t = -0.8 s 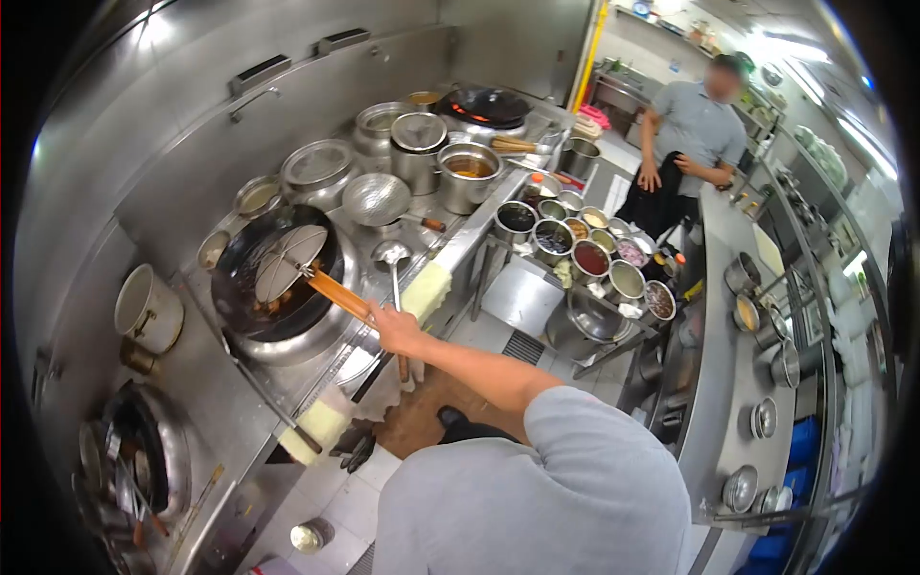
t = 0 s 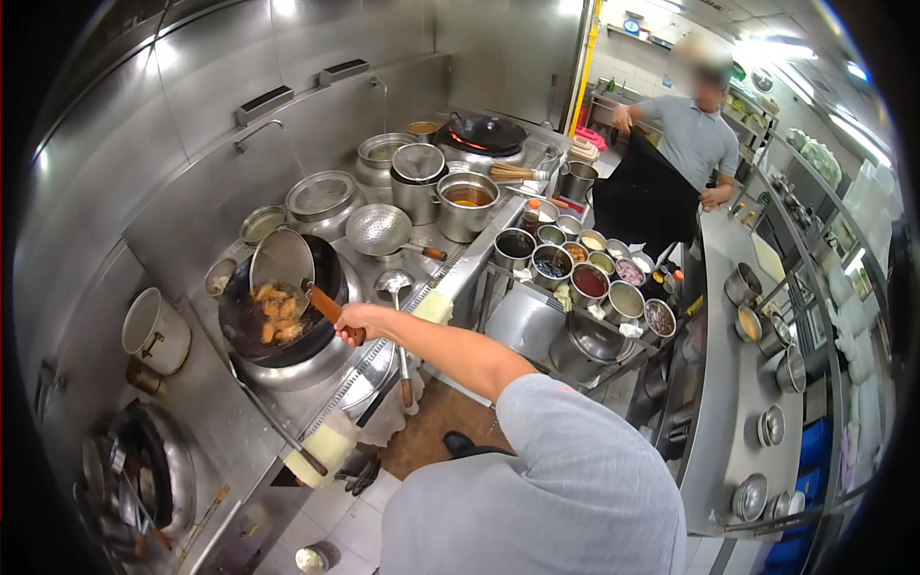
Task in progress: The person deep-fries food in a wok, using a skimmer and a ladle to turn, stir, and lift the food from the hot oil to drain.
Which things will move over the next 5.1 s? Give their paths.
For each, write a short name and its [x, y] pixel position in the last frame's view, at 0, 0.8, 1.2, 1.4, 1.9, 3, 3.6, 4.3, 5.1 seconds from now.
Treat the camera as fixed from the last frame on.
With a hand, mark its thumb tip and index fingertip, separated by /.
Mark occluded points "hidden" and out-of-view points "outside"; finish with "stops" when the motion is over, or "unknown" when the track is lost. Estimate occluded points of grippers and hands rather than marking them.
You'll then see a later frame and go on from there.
wooden-handled mesh skimmer: [283, 267] [233, 298] [246, 260] [275, 235] [269, 278] [278, 252] [243, 289] [279, 237] [263, 293]
batch of golden fried food pieces: [277, 313] [255, 338] [267, 335] [275, 325] [266, 329] [268, 323] [257, 334] [266, 326] [260, 332]
left hand: [395, 527]/[394, 526] [400, 551]/[397, 548] [418, 559]/[415, 557] [418, 558]/[413, 556] [436, 561]/[431, 561] [418, 559]/[412, 557] [419, 560]/[416, 557] [410, 554]/[406, 551] [405, 550]/[404, 548]
right hand: [335, 325]/[335, 320] [356, 357]/[343, 331] [355, 329]/[343, 305] [352, 310]/[345, 284] [338, 321]/[334, 313] [345, 320]/[339, 299] [359, 353]/[344, 326] [369, 307]/[357, 278] [367, 328]/[354, 312]

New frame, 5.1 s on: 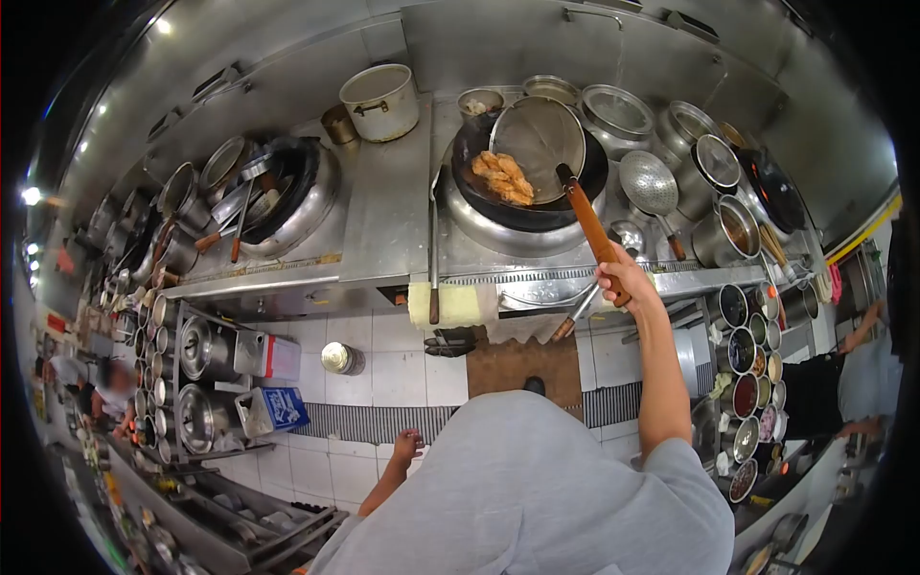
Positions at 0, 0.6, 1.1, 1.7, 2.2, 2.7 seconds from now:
wooden-handled mesh skimmer: [538, 149] [539, 152] [552, 151] [539, 149] [518, 160] [528, 162]
left hand: [417, 429]/[417, 427] [416, 449]/[416, 443] [412, 431]/[410, 425] [423, 446]/[423, 440] [424, 442]/[422, 437] [417, 437]/[417, 437]
right hand: [603, 263]/[601, 238] [595, 242]/[590, 228] [599, 246]/[594, 232] [588, 238]/[586, 227] [574, 236]/[567, 232] [590, 237]/[578, 235]

